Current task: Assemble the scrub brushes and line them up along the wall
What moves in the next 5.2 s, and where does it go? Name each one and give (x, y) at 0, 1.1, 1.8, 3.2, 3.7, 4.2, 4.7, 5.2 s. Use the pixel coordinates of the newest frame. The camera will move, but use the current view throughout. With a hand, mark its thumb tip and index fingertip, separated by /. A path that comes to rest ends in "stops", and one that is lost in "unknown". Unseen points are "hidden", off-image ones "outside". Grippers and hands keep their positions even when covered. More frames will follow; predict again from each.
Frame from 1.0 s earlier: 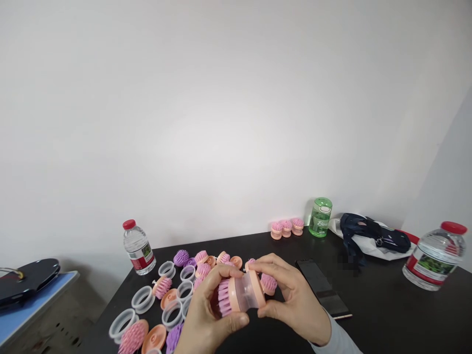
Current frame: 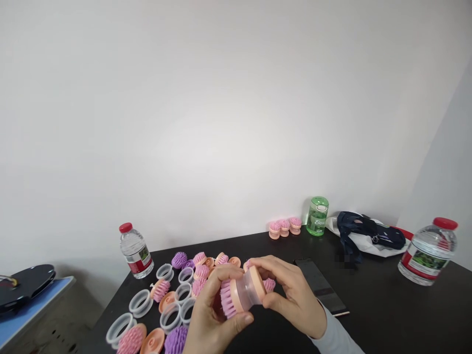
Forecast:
pink scrub brush with clear body and peach cap: (243, 292) (245, 297) (243, 307) (239, 277) (261, 238) (261, 230) stops
clear plastic brush body: hidden hidden hidden hidden (210, 283) (210, 288) (209, 294) (211, 306)
left hand: (253, 315)/(241, 279) (241, 305)/(245, 282) (240, 300)/(246, 297) (240, 295)/(230, 263) (220, 281)/(214, 257) (209, 277)/(204, 258) (191, 292)/(191, 278) (214, 314)/(217, 285)
right hand: (264, 311)/(247, 264) (267, 328)/(253, 274) (268, 294)/(248, 291) (242, 288)/(233, 258) (259, 237)/(261, 231) (256, 233)/(256, 226) (217, 299)/(207, 279) (217, 307)/(216, 282)

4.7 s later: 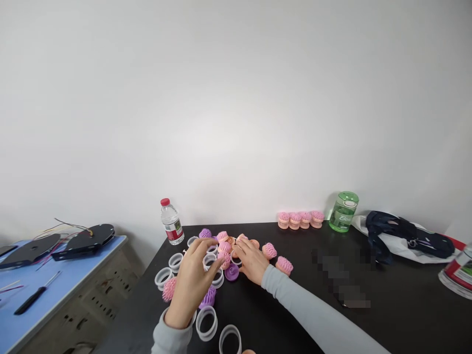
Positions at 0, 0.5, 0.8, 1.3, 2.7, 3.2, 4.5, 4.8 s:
clear plastic brush body: (236, 260) (242, 265) (243, 253) (259, 237) (273, 234) (272, 233) (229, 227) (228, 227)
pink bristle brush head: (284, 265) (284, 265) (283, 266) (287, 236) (275, 249) (274, 247) (214, 232) (214, 233)
left hand: (221, 255)/(220, 245) (238, 278)/(241, 256) (242, 265)/(242, 243) (252, 246)/(249, 229) (267, 262)/(253, 242) (268, 261)/(254, 241) (229, 237)/(203, 217) (229, 237)/(207, 219)
right hand: (238, 269)/(230, 252) (240, 274)/(239, 254) (270, 258)/(270, 245) (278, 247)/(278, 225) (294, 264)/(275, 223) (281, 269)/(273, 225) (270, 253)/(261, 248) (263, 258)/(257, 259)

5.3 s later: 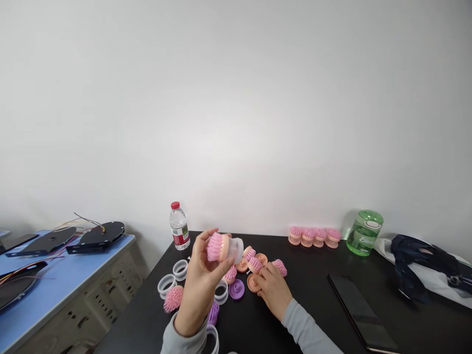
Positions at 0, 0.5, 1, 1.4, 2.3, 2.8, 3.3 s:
clear plastic brush body: (235, 250) (249, 256) (264, 266) (264, 271) (279, 282) (270, 279) (283, 284)
pink bristle brush head: (218, 248) (233, 253) (248, 262) (249, 268) (263, 288) (255, 277) (265, 290)
peach round cap: (254, 283) (260, 271) (275, 271) (276, 274) (286, 284) stops
left hand: (233, 252)/(216, 231) (251, 261)/(236, 239) (269, 271)/(255, 247) (273, 277)/(257, 258) (278, 289)/(275, 277) (281, 292)/(268, 270) (292, 304)/(279, 282)
right hand: (258, 288)/(253, 286) (267, 285)/(260, 275) (265, 285)/(266, 255) (276, 288)/(272, 250) (288, 262)/(291, 296) (298, 313)/(280, 257) (287, 271)/(285, 287)

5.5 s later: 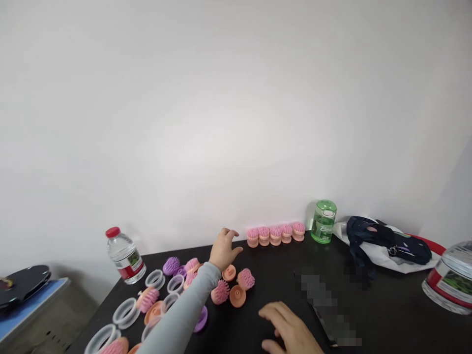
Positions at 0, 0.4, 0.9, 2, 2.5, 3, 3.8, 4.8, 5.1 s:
pink bristle brush head: (246, 279) (245, 281) (247, 283) (224, 309) (221, 322) (223, 314) (221, 312) stops
clear plastic brush body: hidden (175, 336) (174, 333) (193, 302) (189, 326) (195, 324) (196, 315) stops
left hand: (241, 245)/(238, 236) (186, 297)/(194, 293) (178, 343)/(175, 326) (190, 315)/(195, 278) (189, 349)/(196, 295) (201, 342)/(197, 296) (201, 333)/(201, 290) stops
right hand: (270, 346)/(255, 322) (256, 294)/(239, 270) (244, 290)/(247, 274) (213, 331)/(222, 281) outside/(217, 296) outside/(228, 275) outside/(224, 271) outside/(223, 274) outside/(222, 276)

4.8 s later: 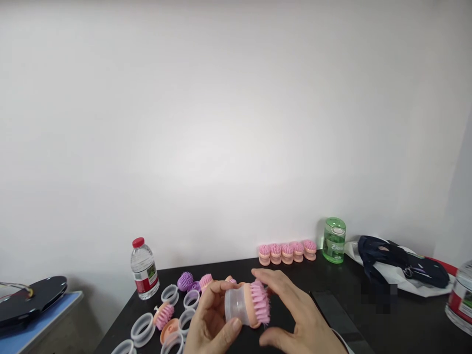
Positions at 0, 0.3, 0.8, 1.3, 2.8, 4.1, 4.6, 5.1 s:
pink bristle brush head: (257, 304) (257, 304) (254, 306) (211, 292) (227, 320) (228, 329) hidden hidden
clear plastic brush body: (236, 306) (237, 306) (240, 313) (231, 295) (248, 318) (250, 324) (253, 327) (256, 330)
peach round cap: hidden hidden hidden (254, 317) (261, 320) (265, 323) (265, 325) (269, 328)
left hand: (239, 321)/(233, 289) (243, 321)/(235, 290) (246, 315)/(249, 286) (232, 299)/(216, 276) (246, 340)/(234, 299) (250, 352)/(240, 311) unknown
right hand: (255, 344)/(253, 276) (258, 349)/(253, 277) (250, 322)/(245, 281) (251, 316)/(254, 306) outside/(256, 295) outside/(260, 286) outside/(253, 303) outside/(260, 315)

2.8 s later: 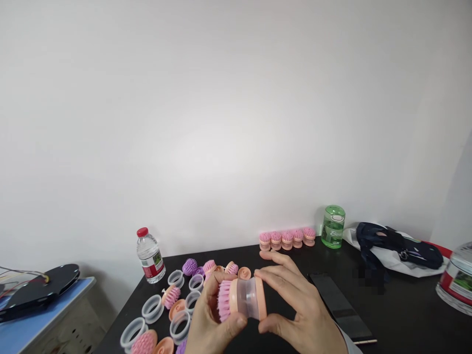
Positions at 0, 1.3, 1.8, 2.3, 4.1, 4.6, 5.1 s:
pink bristle brush head: (228, 300) (229, 308) hidden hidden (253, 246) (255, 240) (255, 240)
clear plastic brush body: (248, 298) (250, 303) (252, 305) (255, 308) hidden (255, 246) (255, 246)
peach round cap: (260, 299) (264, 302) (263, 303) (267, 306) (254, 252) stops
left hand: (246, 316)/(235, 281) (249, 327)/(240, 292) unknown
right hand: (258, 336)/(255, 278) outside/(258, 269) (264, 344)/(252, 285) (275, 338)/(259, 295) unknown

